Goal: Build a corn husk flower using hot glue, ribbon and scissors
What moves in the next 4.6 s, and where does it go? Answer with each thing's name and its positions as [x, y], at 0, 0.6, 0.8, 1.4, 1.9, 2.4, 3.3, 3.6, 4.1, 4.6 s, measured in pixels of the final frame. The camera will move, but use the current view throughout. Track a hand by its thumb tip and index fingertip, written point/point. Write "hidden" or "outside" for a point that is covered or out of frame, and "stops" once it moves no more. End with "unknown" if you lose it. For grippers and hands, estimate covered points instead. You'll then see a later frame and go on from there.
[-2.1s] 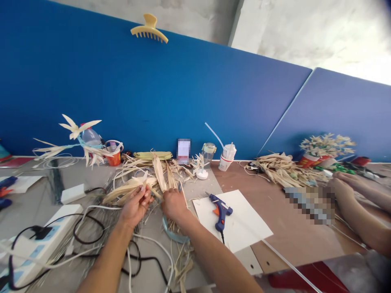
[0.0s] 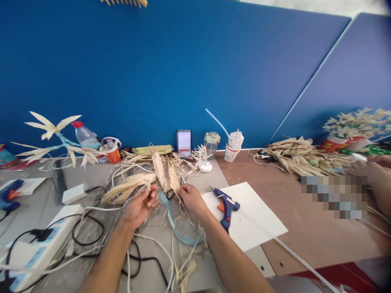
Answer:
small corn husk flower: [148, 186] [151, 186] [151, 186] [150, 186] [147, 185] [146, 184] [144, 184] [143, 184] [141, 183] [139, 185]
short corn husk piece: [174, 180] [175, 178] [176, 178] [175, 181] [173, 180] [173, 180] [171, 168] [172, 168] [171, 155] [174, 158]
left hand: [151, 190]/[156, 188] [154, 193]/[158, 187] [152, 190]/[158, 187] [155, 193]/[154, 192] [152, 189]/[154, 187] [150, 189]/[153, 187] [148, 188]/[151, 187] [147, 188]/[149, 187] stops
right hand: [179, 190]/[179, 195] [180, 190]/[179, 193] [181, 189]/[178, 191] [181, 186]/[181, 192] [183, 185]/[185, 194] [176, 199]/[180, 191] [179, 164]/[176, 168] [175, 172]/[176, 173] [174, 164]/[174, 167] [176, 163]/[176, 160]

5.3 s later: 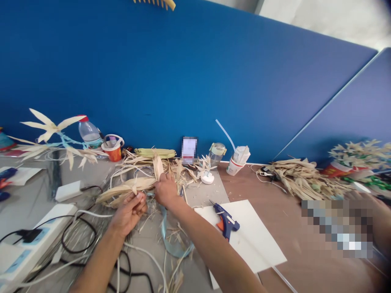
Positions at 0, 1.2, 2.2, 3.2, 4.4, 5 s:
small corn husk flower: [136, 192] [148, 198] [151, 197] [151, 194] [151, 196] [148, 196]
left hand: [144, 195]/[141, 198] [151, 199]/[155, 198] [154, 200]/[159, 199] [157, 202]/[154, 202] [157, 202]/[155, 202] [153, 202]/[152, 202]
right hand: [157, 190]/[157, 188] [159, 212]/[154, 209] [174, 209]/[167, 201] [196, 197]/[196, 200] [177, 208]/[179, 202] [183, 208]/[180, 197]

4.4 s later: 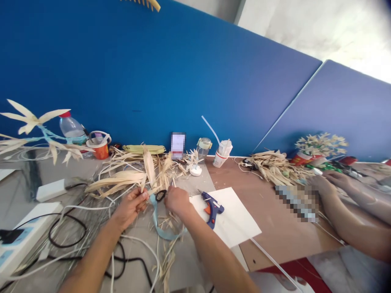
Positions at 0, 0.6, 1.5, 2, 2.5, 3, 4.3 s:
black-handled scissors: [165, 192] [166, 189] [153, 203] [172, 188] [172, 199] [171, 200] [168, 200]
right hand: [168, 199]/[170, 194] [174, 197]/[171, 188] [159, 197]/[152, 196] [171, 192]/[165, 186] [161, 203]/[160, 203] [161, 204]/[160, 206] [158, 208]/[160, 207]

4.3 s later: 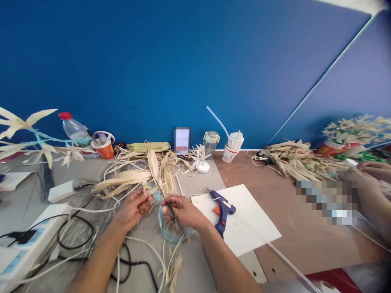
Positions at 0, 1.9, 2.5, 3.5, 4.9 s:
small corn husk flower: [145, 188] [146, 187] [136, 186] stops
black-handled scissors: [168, 204] [168, 196] [164, 204] [162, 206] [166, 208]
left hand: [150, 193]/[147, 196] [153, 195]/[154, 188] [146, 190]/[145, 185] [145, 190]/[144, 186] [145, 190]/[141, 189]
right hand: [160, 211]/[163, 209] [163, 202]/[164, 189] [161, 217]/[159, 207] [165, 217]/[160, 213] [161, 212]/[160, 207]

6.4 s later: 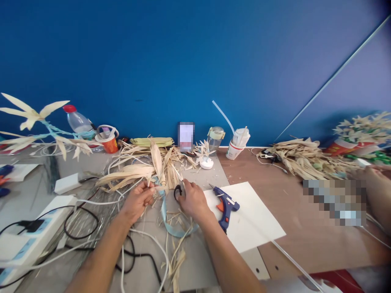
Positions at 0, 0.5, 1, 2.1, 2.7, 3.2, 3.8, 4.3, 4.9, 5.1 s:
small corn husk flower: [149, 183] [152, 184] [153, 186] [169, 173] [170, 176] [170, 178] stops
left hand: [156, 189]/[152, 188] [159, 191]/[155, 189] [160, 192]/[157, 189] [177, 178]/[175, 176] [172, 182]/[173, 177] [173, 187]/[169, 184] [172, 187]/[168, 184] stops
right hand: [181, 194]/[183, 183] [177, 189]/[179, 177] [180, 187]/[181, 185] [181, 179]/[182, 179] [180, 179]/[183, 181] [179, 180]/[182, 182] [176, 183]/[179, 183] stops

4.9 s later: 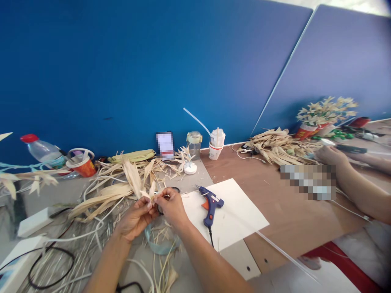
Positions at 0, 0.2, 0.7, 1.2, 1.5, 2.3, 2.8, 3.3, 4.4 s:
right hand: [156, 199]/[159, 199] [154, 199]/[159, 199] [155, 200]/[159, 199] [160, 193]/[163, 196] [161, 194]/[163, 194] [160, 194]/[162, 194] [161, 193]/[163, 194] [174, 180]/[171, 187] [211, 209]/[215, 221]

